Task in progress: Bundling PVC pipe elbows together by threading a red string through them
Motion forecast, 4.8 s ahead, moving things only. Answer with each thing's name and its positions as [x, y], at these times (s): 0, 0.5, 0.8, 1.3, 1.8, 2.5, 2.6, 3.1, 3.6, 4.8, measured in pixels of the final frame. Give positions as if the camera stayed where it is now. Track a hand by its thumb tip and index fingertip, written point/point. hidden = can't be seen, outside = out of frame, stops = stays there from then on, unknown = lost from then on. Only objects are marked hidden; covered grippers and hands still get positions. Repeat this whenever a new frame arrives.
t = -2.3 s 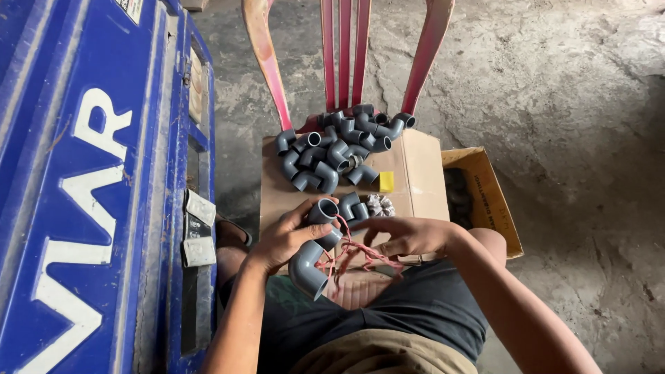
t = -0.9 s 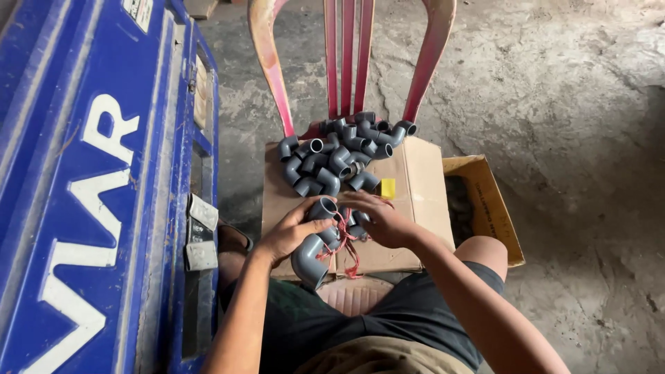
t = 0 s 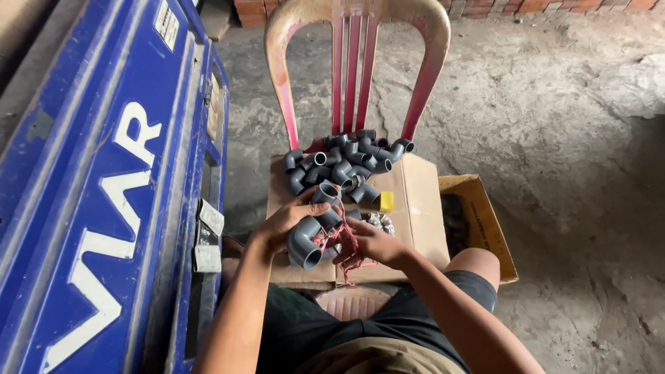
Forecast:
large gray PVC elbow: [302, 241] [289, 233] [277, 227] [322, 263] [321, 251] [328, 271] [325, 271] [342, 283] [326, 297] [369, 253]
large gray PVC elbow: [325, 201] [314, 189] [299, 181] [336, 206] [320, 194] [341, 213] [338, 213] [351, 229] [391, 183] [409, 183]
red plastic string: [346, 247] [367, 198] [358, 256] [364, 249] [368, 224] [360, 246] [372, 254] [368, 269] [366, 238] [384, 218]
left hand: [332, 208]/[337, 190] [320, 196]/[328, 176] [302, 181]/[314, 162] [353, 221]/[356, 186] [338, 208]/[335, 176] [354, 228]/[353, 195] [350, 233]/[348, 201] [363, 248]/[356, 213] [364, 284]/[354, 257] [382, 230]/[382, 225]
right hand: [346, 238]/[335, 217] [432, 176]/[424, 175] [432, 216]/[432, 218] [357, 219]/[352, 216] [409, 236]/[394, 209] [360, 232]/[358, 225] [369, 225]/[365, 230] [359, 218]/[366, 209] [404, 183]/[399, 186] [418, 178]/[401, 185]

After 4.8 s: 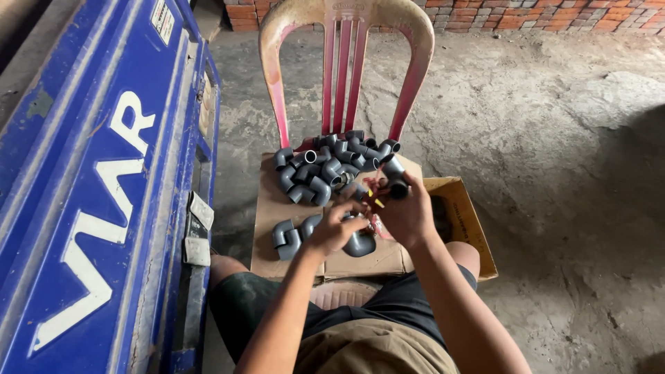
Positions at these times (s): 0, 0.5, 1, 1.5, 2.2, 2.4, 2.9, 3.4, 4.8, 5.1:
large gray PVC elbow: [357, 241] [341, 244] [346, 232] [354, 241] [325, 198] [271, 181] [360, 237] [266, 210] [298, 209] [306, 213]
large gray PVC elbow: [395, 175] [391, 170] [400, 186] [376, 199] [401, 178] [427, 178] [373, 189] [393, 211] [367, 180] [369, 183]
red plastic string: [372, 208] [367, 227] [385, 219] [374, 247] [352, 180] [333, 165] [395, 259] [283, 176] [301, 173] [305, 174]
left hand: [370, 219]/[370, 214] [349, 213]/[355, 212] [359, 198]/[349, 195] [375, 212]/[383, 199] [323, 179]/[336, 176] [259, 149]/[262, 149] [382, 208]/[381, 214] [247, 176]/[259, 173] [287, 168]/[305, 169] [294, 172]/[312, 163]
right hand: [403, 170]/[387, 177] [393, 174]/[396, 159] [405, 200]/[395, 172] [389, 207]/[368, 173] [401, 175]/[398, 162] [435, 175]/[430, 165] [383, 180]/[373, 172] [394, 204]/[396, 207] [377, 185]/[381, 180] [377, 192]/[380, 188]

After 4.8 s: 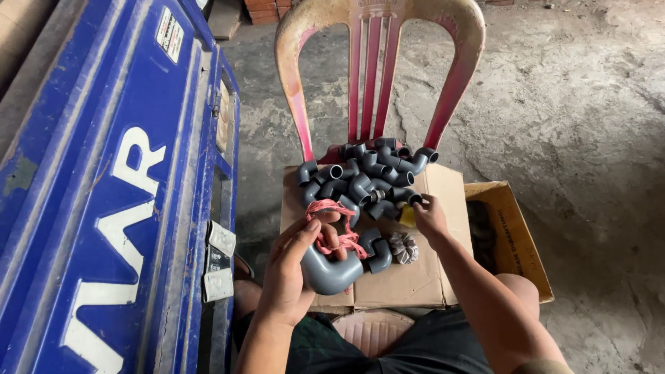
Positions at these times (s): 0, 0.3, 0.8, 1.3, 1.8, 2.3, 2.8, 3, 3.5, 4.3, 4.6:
large gray PVC elbow: [329, 273] [339, 280] [362, 302] [397, 328] [376, 302] [366, 304] [333, 285] [274, 278] [299, 266] [364, 271] [371, 280]
red plastic string: [332, 226] [337, 229] [367, 242] [380, 256] [364, 274] [383, 279] [374, 288] [366, 272] [371, 286] [392, 250] [390, 258]
yellow sponge: [407, 216] [402, 221] [402, 231] [402, 231] [402, 231] [402, 231] [402, 231] [402, 231] [402, 231] [405, 288] [413, 303]
left hand: [315, 223]/[338, 220] [324, 229]/[346, 213] [357, 246]/[372, 230] [359, 273]/[373, 269] [384, 303]/[375, 271] [375, 307]/[366, 268] [344, 292]/[322, 259] [275, 265]/[260, 261] [297, 278]/[279, 248] [369, 302]/[351, 263] [374, 313]/[353, 267]
right hand: [417, 202]/[421, 196] [416, 209]/[420, 203] [400, 256]/[386, 253] [412, 315]/[410, 325] [411, 300]/[400, 296] [405, 308]/[394, 302] [410, 311]/[404, 311] [473, 280]/[465, 281] [413, 231]/[421, 228] [391, 298]/[412, 275] [407, 314]/[434, 282]

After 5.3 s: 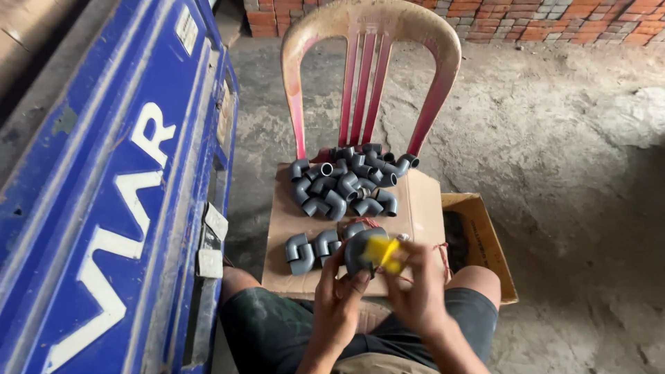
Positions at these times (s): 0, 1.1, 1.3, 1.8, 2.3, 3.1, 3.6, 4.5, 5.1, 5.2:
large gray PVC elbow: [361, 249] [366, 218] [368, 223] [371, 213] [370, 235] [348, 172] [323, 176] [337, 175] stops
red plastic string: [370, 223] [394, 268] [391, 270] [393, 261] [405, 294] [383, 241] [398, 275] [380, 240] [379, 234] [383, 235]
yellow sponge: [383, 253] [407, 212] [400, 211] [400, 214] [383, 222] [378, 176] [361, 216] [359, 158] [377, 156] [362, 168]
left hand: [364, 275]/[353, 245] [372, 232]/[354, 195] [376, 237]/[360, 199] [358, 204]/[360, 181] [372, 191]/[380, 186] [354, 146]/[357, 157] [324, 152]/[331, 160] [329, 150]/[338, 158] [330, 162]/[337, 166] [334, 164]/[348, 168]
right hand: [386, 268]/[403, 244] [406, 214]/[420, 216] [401, 210]/[416, 209] [404, 211]/[410, 213] [372, 236]/[396, 226] [377, 180]/[388, 173] [352, 223]/[360, 211] [360, 164]/[369, 156] [383, 154]/[390, 159] [358, 173]/[368, 177]

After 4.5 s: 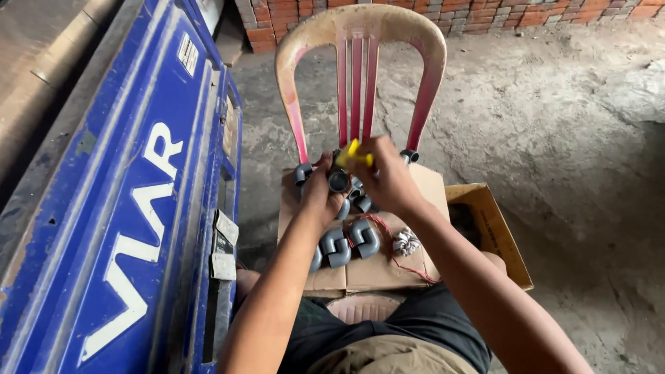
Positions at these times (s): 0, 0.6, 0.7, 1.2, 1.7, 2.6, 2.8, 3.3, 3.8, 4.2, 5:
large gray PVC elbow: [338, 175] [338, 178] [340, 175] [336, 185] [348, 184] [347, 187] [357, 182] [358, 184] [328, 169] [326, 163] [360, 176]
red plastic string: [384, 234] [382, 228] [386, 228] [382, 226] [382, 229] [384, 223] [384, 223] [386, 223] [377, 223] [360, 230] [388, 228]
yellow sponge: [353, 156] [367, 154] [357, 165] [370, 154] [380, 162] [365, 179] [372, 170] [385, 163] [415, 217] [404, 222] [404, 222]
crumpled white cloth: [405, 242] [405, 242] [405, 242] [405, 242] [405, 242] [405, 242] [405, 242] [405, 242] [405, 242] [400, 238] [413, 174]
left hand: [328, 151]/[338, 159] [331, 163]/[338, 166] [334, 164]/[347, 167] [337, 161]/[346, 170] [350, 170]/[346, 168] [361, 197]/[346, 155] [365, 199]/[355, 152] [364, 199]/[350, 150] [341, 165]/[323, 157] [314, 151]/[322, 164] [350, 165]/[361, 176]
right hand: [355, 162]/[362, 153] [377, 150]/[385, 155] [355, 170]/[366, 174] [369, 151]/[378, 162] [388, 157]/[398, 155] [359, 175]/[363, 175] [367, 167]/[372, 170] [380, 165]/[390, 161] [415, 220]/[426, 218] [405, 250]/[406, 222] [412, 178]/[427, 169]

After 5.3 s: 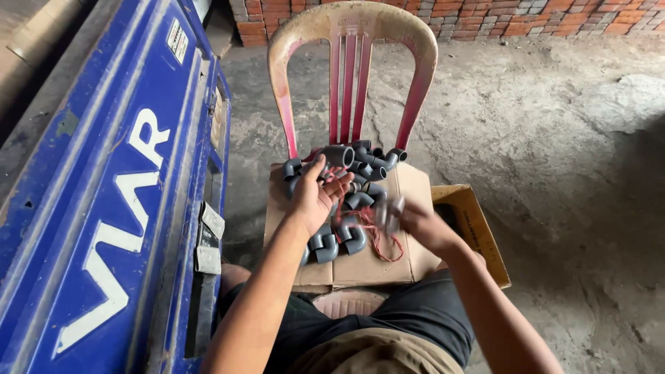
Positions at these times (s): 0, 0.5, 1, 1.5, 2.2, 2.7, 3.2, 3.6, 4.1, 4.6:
large gray PVC elbow: [334, 157] [353, 169] [356, 173] [355, 169] [364, 175] [336, 165] [351, 175] [352, 175] [350, 171] [364, 177]
red plastic string: [370, 226] [373, 231] [367, 231] [369, 235] [378, 237] [360, 200] [374, 234] stops
crumpled white cloth: [390, 213] [410, 171] [381, 176] [376, 173] [352, 201] [354, 193] [383, 173] [382, 170] [378, 173] hidden
left hand: [326, 157]/[328, 165] [345, 163]/[348, 171] [352, 169]/[350, 175] [348, 163]/[352, 169] [363, 175]/[359, 178] [340, 167]/[330, 173] [344, 171]/[341, 177] [348, 171]/[346, 178] [345, 170]/[342, 176] [358, 170]/[356, 178]
right hand: [394, 212]/[382, 208] [406, 167]/[413, 168] [384, 179]/[391, 169] [377, 174]/[384, 170] [364, 205]/[357, 183] [341, 209]/[361, 184] [383, 181]/[381, 175] [384, 178]/[381, 177] [377, 205]/[384, 172] [385, 179]/[384, 164]

